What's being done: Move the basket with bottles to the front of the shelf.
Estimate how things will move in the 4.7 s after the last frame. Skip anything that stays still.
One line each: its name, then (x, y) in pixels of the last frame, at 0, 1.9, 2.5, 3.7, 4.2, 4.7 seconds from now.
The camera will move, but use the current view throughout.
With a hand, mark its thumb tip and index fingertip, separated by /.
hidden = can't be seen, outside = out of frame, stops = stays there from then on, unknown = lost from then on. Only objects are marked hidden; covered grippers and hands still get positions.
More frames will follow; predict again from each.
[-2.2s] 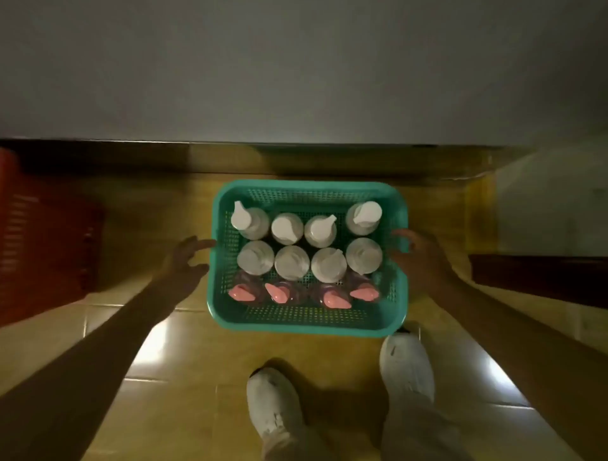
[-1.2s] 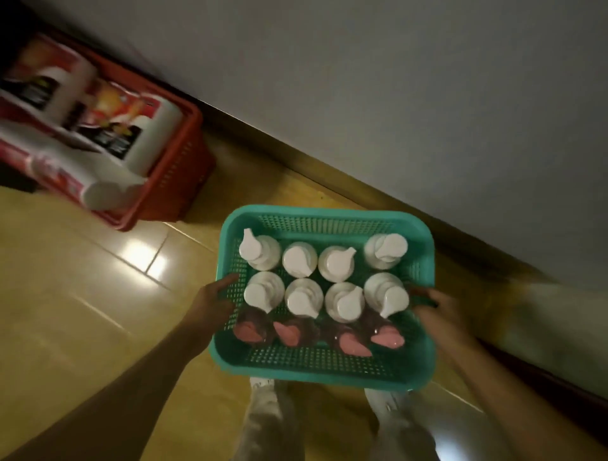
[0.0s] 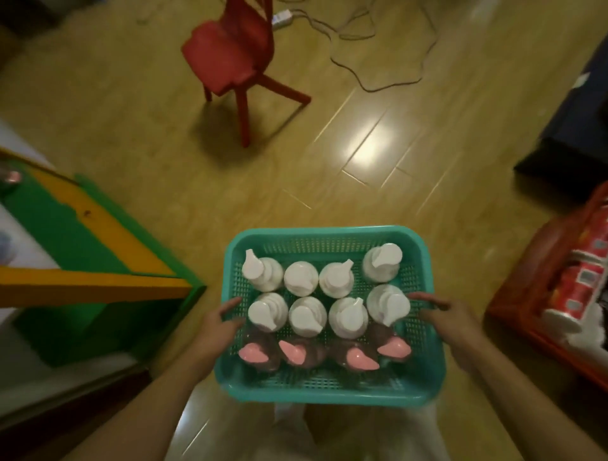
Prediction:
green plastic basket: (329, 317) (201, 200) (200, 215) (167, 182) (171, 187) (175, 192)
pink pump bottle: (389, 344) (183, 153) (165, 177) (146, 159) (154, 166) (162, 171)
pink pump bottle: (356, 355) (203, 163) (190, 179) (161, 161) (168, 169) (175, 176)
pink pump bottle: (299, 351) (238, 199) (234, 200) (190, 177) (195, 185) (199, 192)
pink pump bottle: (259, 351) (257, 222) (263, 212) (206, 185) (210, 194) (213, 201)
white pump bottle with blue label: (388, 304) (170, 174) (158, 203) (143, 176) (152, 182) (159, 188)
white pump bottle with blue label: (348, 317) (195, 189) (190, 207) (162, 180) (168, 186) (174, 192)
white pump bottle with blue label: (308, 317) (213, 212) (217, 221) (176, 188) (181, 194) (185, 200)
white pump bottle with blue label: (268, 312) (233, 239) (246, 237) (193, 200) (197, 206) (200, 212)
left hand: (244, 321)/(242, 297) (235, 237)/(227, 258) (262, 236)/(259, 262) (194, 205)/(195, 208) unknown
right hand: (418, 316)/(407, 295) (170, 155)/(165, 171) (148, 187)/(146, 205) (137, 167)/(136, 177) unknown

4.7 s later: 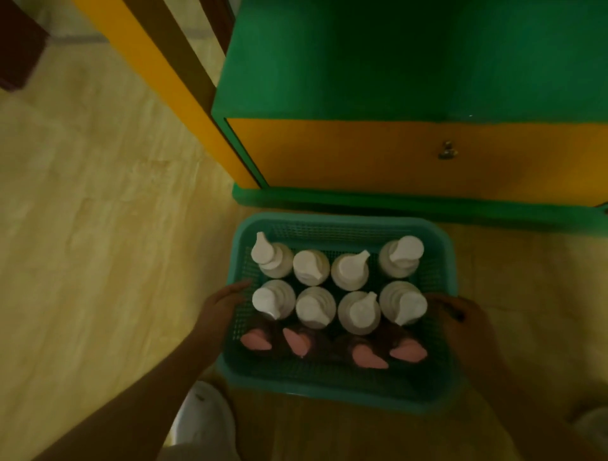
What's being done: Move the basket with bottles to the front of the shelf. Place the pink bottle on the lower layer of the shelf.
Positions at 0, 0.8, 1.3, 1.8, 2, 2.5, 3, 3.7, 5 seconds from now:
green plastic basket: (340, 312) (331, 321) stops
pink pump bottle: (403, 345) (407, 367) (407, 367) (398, 351) (400, 350) (495, 328) outside outside outside
pink pump bottle: (363, 351) (369, 373) (369, 373) (370, 371) (370, 369) (422, 392) outside (529, 157) (476, 98)
left hand: (245, 295)/(253, 281) (274, 331)/(292, 291) unknown
right hand: (429, 306)/(419, 301) (504, 316)/(503, 274) (422, 373)/(414, 357) (400, 368)/(394, 318) (393, 360)/(392, 329) (500, 329)/(507, 317) outside outside outside

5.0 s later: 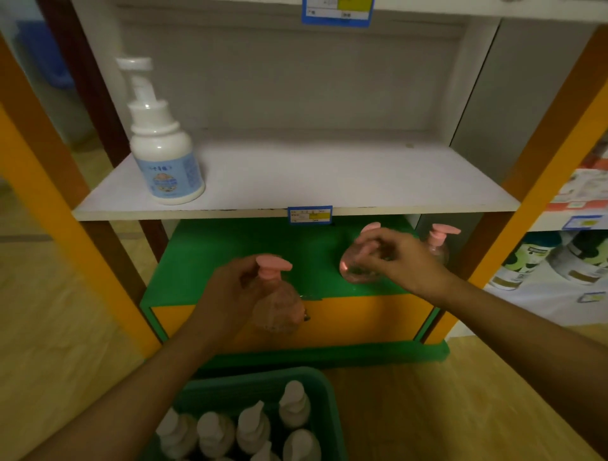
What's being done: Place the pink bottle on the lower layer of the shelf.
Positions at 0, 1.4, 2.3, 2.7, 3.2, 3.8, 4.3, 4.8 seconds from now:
pink pump bottle: (277, 300) (299, 261) (308, 263) (312, 258) stops
left hand: (277, 277)/(285, 260) (228, 299)/(242, 289) (240, 304)/(254, 289) (247, 323)/(257, 303) outside outside outside outside
right hand: (356, 259)/(353, 240) (288, 263)/(304, 242) (296, 264)/(317, 232) (280, 293)/(287, 271) outside outside outside outside/(221, 459)

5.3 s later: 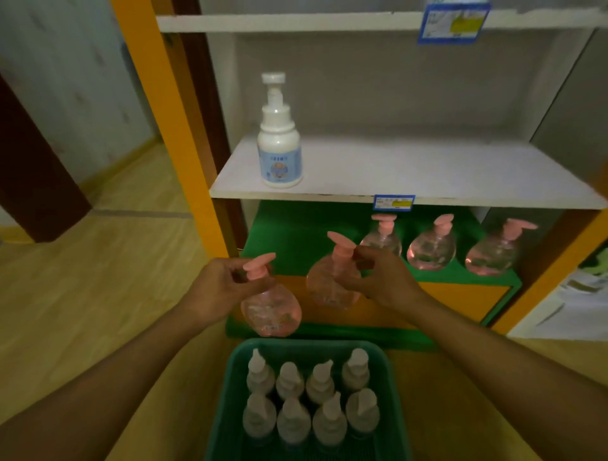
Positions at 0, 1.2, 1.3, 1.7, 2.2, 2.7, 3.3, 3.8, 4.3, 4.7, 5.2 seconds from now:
pink pump bottle: (333, 276) (332, 247) (331, 248) (330, 247) (330, 245) (330, 245) (335, 242) stops
pink pump bottle: (270, 303) (279, 299) (280, 300) (280, 299) (277, 299) (276, 297) (292, 274) (277, 274) (281, 241) (280, 244) (287, 244)
left hand: (272, 281)/(276, 268) (287, 281)/(286, 271) (286, 283)/(286, 271) (285, 283)/(285, 271) (281, 282)/(283, 269) (280, 279)/(282, 263) (284, 252)/(291, 239) (272, 252)/(286, 243) (242, 276)/(253, 269) (235, 285)/(247, 278) (235, 286)/(247, 277)
right hand: (335, 275)/(334, 257) (325, 236)/(333, 218) (320, 238)/(336, 222) (317, 238)/(333, 231) (326, 235)/(339, 230) (331, 236)/(343, 228) (299, 278)/(290, 243) (276, 272)/(270, 253) (274, 234)/(282, 225) (275, 238)/(280, 227) (273, 238)/(294, 210)

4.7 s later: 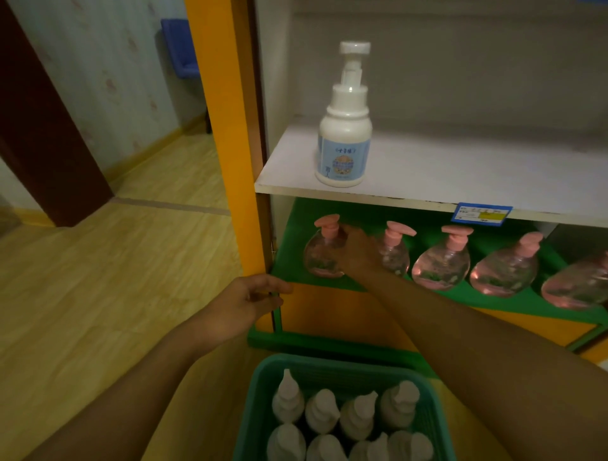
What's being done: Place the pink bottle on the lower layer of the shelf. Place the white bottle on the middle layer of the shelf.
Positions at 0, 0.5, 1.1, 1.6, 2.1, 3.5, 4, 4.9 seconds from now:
white pump bottle with blue label: (409, 448) (409, 448) (409, 448) (418, 458) (433, 451) (567, 157) (439, 135) (433, 133)
white pump bottle with blue label: (369, 451) (369, 451) (369, 451) outside outside (446, 286) (364, 279) (371, 281)
left hand: (277, 298)/(292, 291) (277, 299)/(292, 290) (368, 422)/(377, 403) outside/(377, 444) (392, 451)/(385, 420) (464, 172)/(478, 143) (366, 190)/(382, 162) (375, 196)/(392, 167)
right hand: (321, 245)/(326, 232) (322, 245)/(345, 214) (410, 380)/(402, 360) outside/(412, 435) (426, 447)/(427, 430) (566, 105)/(569, 74) (435, 98)/(439, 76) (426, 130)/(437, 100)

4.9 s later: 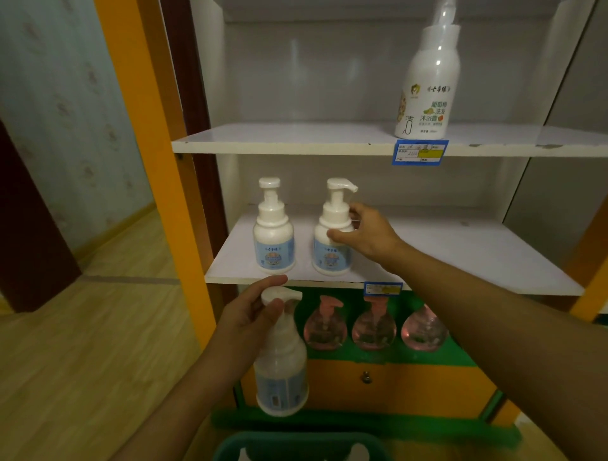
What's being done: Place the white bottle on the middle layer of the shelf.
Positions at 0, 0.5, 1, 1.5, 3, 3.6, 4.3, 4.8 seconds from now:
white pump bottle with blue label: (281, 362) (283, 361) (310, 320) (381, 290) (397, 239) stops
left hand: (278, 297)/(289, 276) (282, 298)/(291, 275) (323, 251)/(335, 230) (399, 205)/(406, 182) (325, 306)/(341, 293) outside/(294, 449) outside outside
right hand: (328, 233)/(337, 209) (329, 232)/(332, 208) (367, 254)/(363, 235) (399, 296)/(385, 249) (410, 231)/(432, 207) outside/(331, 458) outside outside

